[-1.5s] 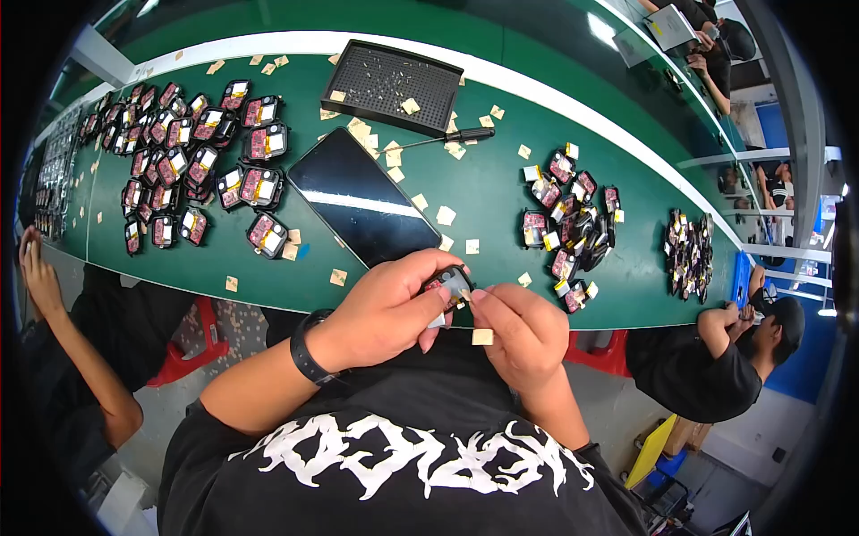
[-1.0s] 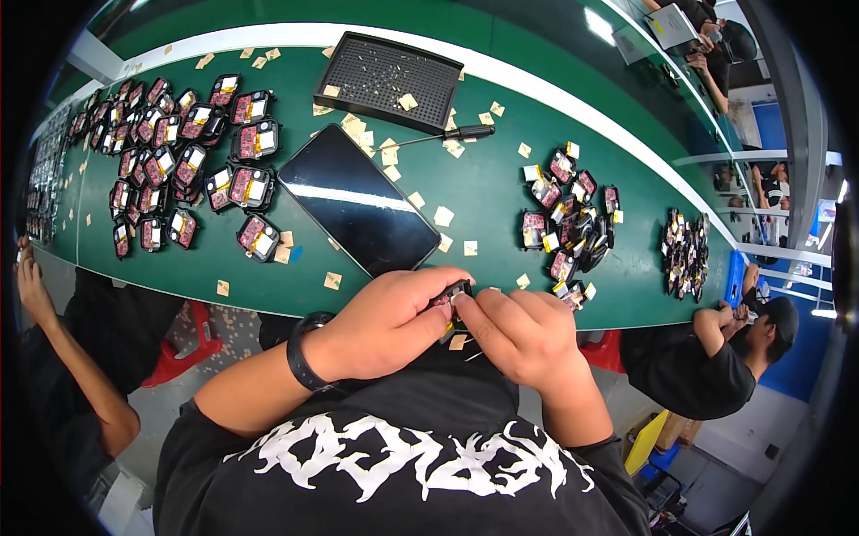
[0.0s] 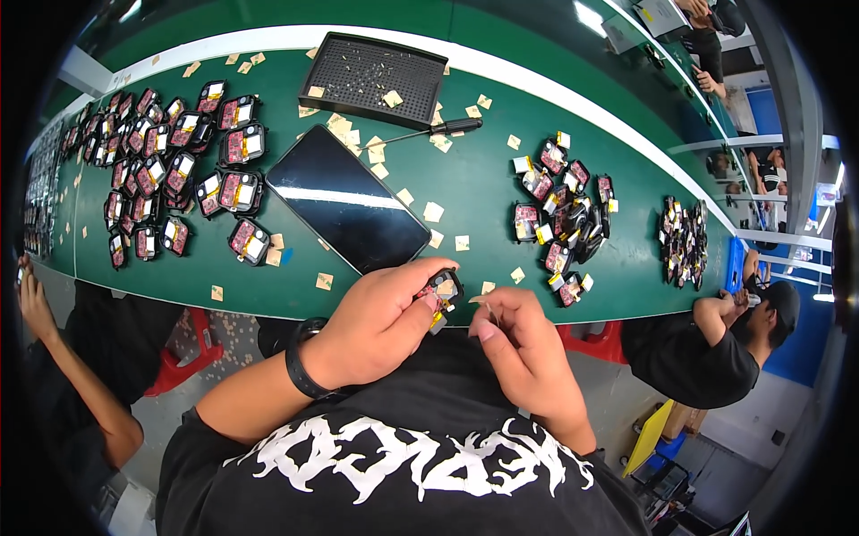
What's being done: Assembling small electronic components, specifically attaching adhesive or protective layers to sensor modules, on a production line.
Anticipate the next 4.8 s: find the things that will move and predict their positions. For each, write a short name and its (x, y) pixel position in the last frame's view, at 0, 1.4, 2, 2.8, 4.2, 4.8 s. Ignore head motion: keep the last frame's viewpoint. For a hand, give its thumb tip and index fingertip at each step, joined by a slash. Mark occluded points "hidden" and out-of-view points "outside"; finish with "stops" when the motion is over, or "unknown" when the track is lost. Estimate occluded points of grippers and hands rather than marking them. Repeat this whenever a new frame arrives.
metal tweezers: (489, 312) hidden hidden (502, 328) (486, 336) hidden
tan adhesive backing paper: (479, 299) (493, 297) (490, 312) (487, 323) (473, 336) (487, 309)
right hand: (477, 328)/(473, 305) (478, 316)/(490, 305) (465, 315)/(461, 298) (467, 317)/(473, 296) (453, 330)/(461, 302) (460, 311)/(463, 294)

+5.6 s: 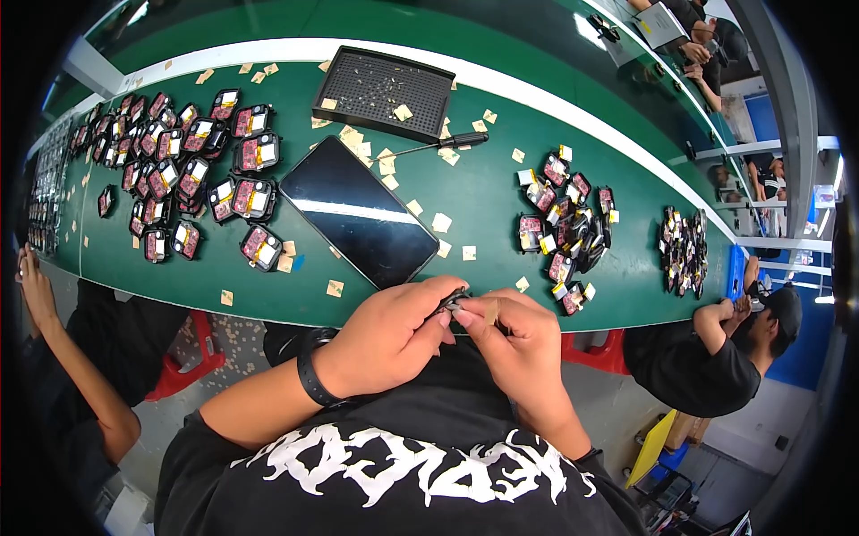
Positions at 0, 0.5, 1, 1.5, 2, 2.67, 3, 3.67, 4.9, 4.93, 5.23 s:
black sensor module with pink circuit board: (451, 301) (445, 313) (431, 292) (420, 294) (402, 291) (350, 278) (191, 159) hidden hidden hidden hidden
black sensor module with pink circuit board: (573, 299) (573, 299) (573, 299) (573, 299) (576, 298) (577, 293) (576, 293) (578, 290) (499, 302) stops
tan adhesive backing paper: (491, 312) (482, 291) hidden hidden hidden hidden hidden hidden (564, 311) (561, 310) (568, 311)
left hand: (441, 315)/(463, 288) (437, 330)/(465, 303) (433, 304)/(446, 271) (430, 292)/(440, 285) (404, 290)/(421, 283) (336, 302)/(352, 253) (196, 169)/(183, 159) unknown
right hand: (459, 319)/(465, 308) (450, 318)/(457, 312) (547, 320)/(555, 302) (570, 313)/(593, 283) (561, 317)/(589, 282) (570, 311)/(594, 282) (567, 307)/(590, 280) (569, 301)/(591, 280) (562, 316)/(539, 331) (562, 314)/(538, 336) (570, 307)/(545, 357)

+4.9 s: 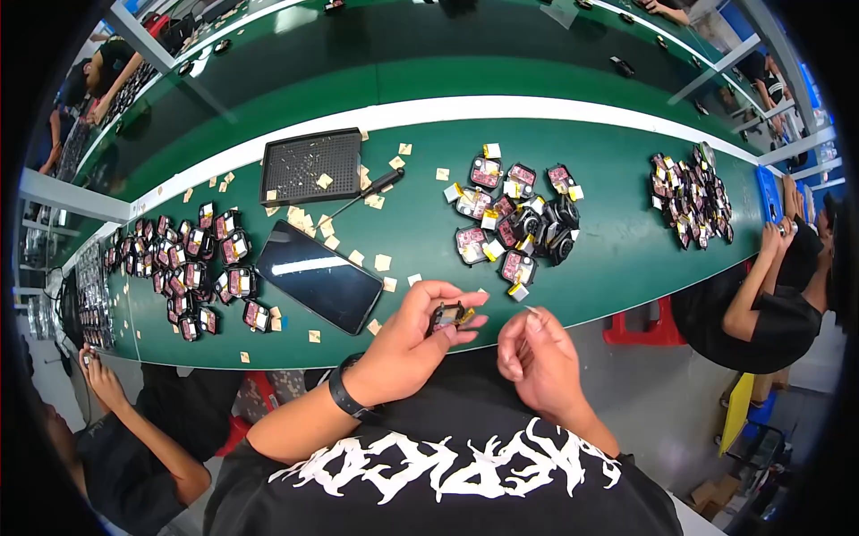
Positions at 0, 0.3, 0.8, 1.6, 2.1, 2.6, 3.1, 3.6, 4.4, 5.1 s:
black sensor module with pink circuit board: (448, 316) (456, 313) (461, 313) (463, 321) (459, 317) (461, 317) (464, 321) (467, 325) (451, 320) (452, 330)
metal tweezers: hidden hidden (487, 329) (485, 326) hidden hidden hidden hidden hidden (482, 354)
tan adhesive backing paper: (533, 311) (545, 309) (474, 318) hidden hidden hidden hidden hidden hidden (465, 354)
left hand: (452, 334)/(462, 289) (457, 325)/(468, 297) (456, 327)/(467, 286) (457, 333)/(475, 300) (456, 326)/(472, 295) (458, 330)/(477, 293) (455, 331)/(480, 301) (459, 342)/(481, 300) (452, 334)/(472, 298) (449, 340)/(475, 305)
right hand: (534, 315)/(513, 342) (545, 305)/(529, 362) (490, 336)/(488, 347) (484, 339)/(490, 334) (473, 359)/(480, 326) (489, 332)/(493, 319) (481, 336)/(484, 329) (476, 329)/(482, 315) (480, 326)/(483, 309) (489, 339)/(471, 327)

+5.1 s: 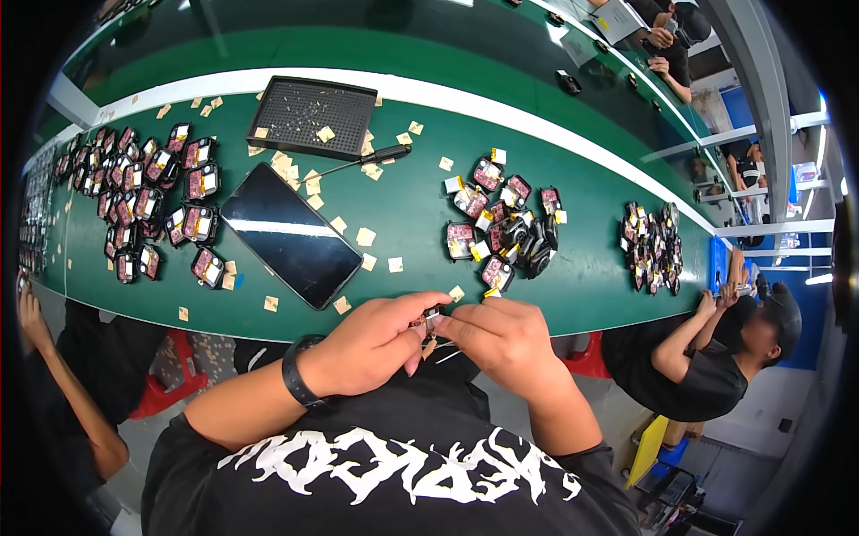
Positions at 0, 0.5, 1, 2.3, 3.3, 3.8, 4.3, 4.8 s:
black sensor module with pink circuit board: (425, 322) (431, 316) (393, 317) hidden hidden hidden hidden hidden
black sensor module with pink circuit board: (497, 273) (497, 273) (497, 273) (398, 313) (370, 308) (379, 322) (382, 316) (391, 316)
metal tweezers: (447, 351) hidden hidden hidden (407, 320) (421, 320) (438, 329) (420, 332)
tan adhesive backing paper: (429, 348) (437, 352) hidden hidden (391, 307) (410, 305) (432, 312) (429, 320)
left hand: (417, 331)/(447, 300) (421, 328)/(447, 291) (384, 329)/(403, 296) (373, 294)/(409, 278) (373, 316)/(374, 282) (381, 337)/(389, 329) (361, 318)/(378, 298) (378, 328)/(388, 304)
right hand: (455, 337)/(442, 322) (439, 354)/(436, 319) (506, 314)/(519, 287) (410, 344)/(408, 333) (413, 340)/(413, 333) (427, 337)/(423, 327) (443, 339)/(439, 329) (412, 339)/(415, 330)

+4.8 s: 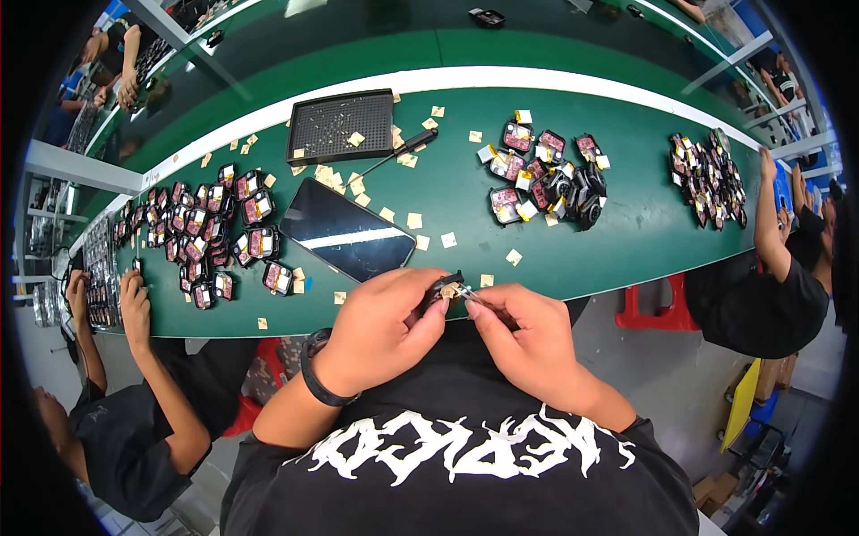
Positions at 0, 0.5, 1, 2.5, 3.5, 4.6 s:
black sensor module with pink circuit board: (447, 289) (445, 309) (446, 300) (446, 319) (420, 317) (255, 234)
tan adhesive backing paper: (486, 288) (484, 295) (483, 302) (473, 273) hidden hidden
left hand: (439, 304)/(444, 280) (439, 319)/(452, 322) (445, 310)/(455, 314) (441, 339)/(444, 328) (408, 317)/(418, 323) (253, 240)/(260, 221)
right hand: (474, 310)/(476, 300) (473, 324)/(475, 317) (472, 333)/(469, 310) (442, 323)/(459, 314) (542, 262)/(546, 266) (587, 226)/(594, 211)

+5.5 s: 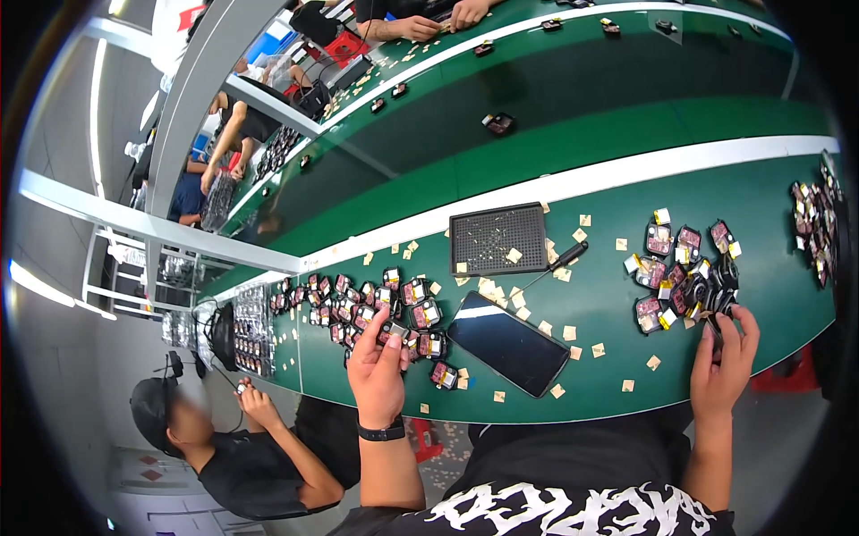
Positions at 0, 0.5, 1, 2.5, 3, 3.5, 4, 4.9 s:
black sensor module with pink circuit board: (393, 335) (405, 336) (461, 359) (563, 420) (564, 422) (569, 422) (570, 429) (553, 419)
metal tweezers: hidden hidden hidden (601, 436) (603, 442) (593, 437) (585, 448) (578, 435)
tan adhesive backing paper: hidden hidden hidden (578, 450) (575, 458) (562, 452) (557, 461) (558, 443)
left hand: (395, 337)/(384, 308) (405, 351)/(392, 305) (450, 393)/(445, 319) (536, 431)/(577, 378) (536, 431)/(578, 382) (543, 432)/(585, 385) (540, 432)/(585, 394) (541, 430)/(566, 390)
right hand: (714, 332)/(721, 315) (705, 334)/(713, 317) (709, 331)/(716, 314) (630, 437)/(621, 427) (630, 442)/(623, 435) (615, 440)/(613, 432) (613, 452)/(608, 439) (611, 449)/(597, 434)

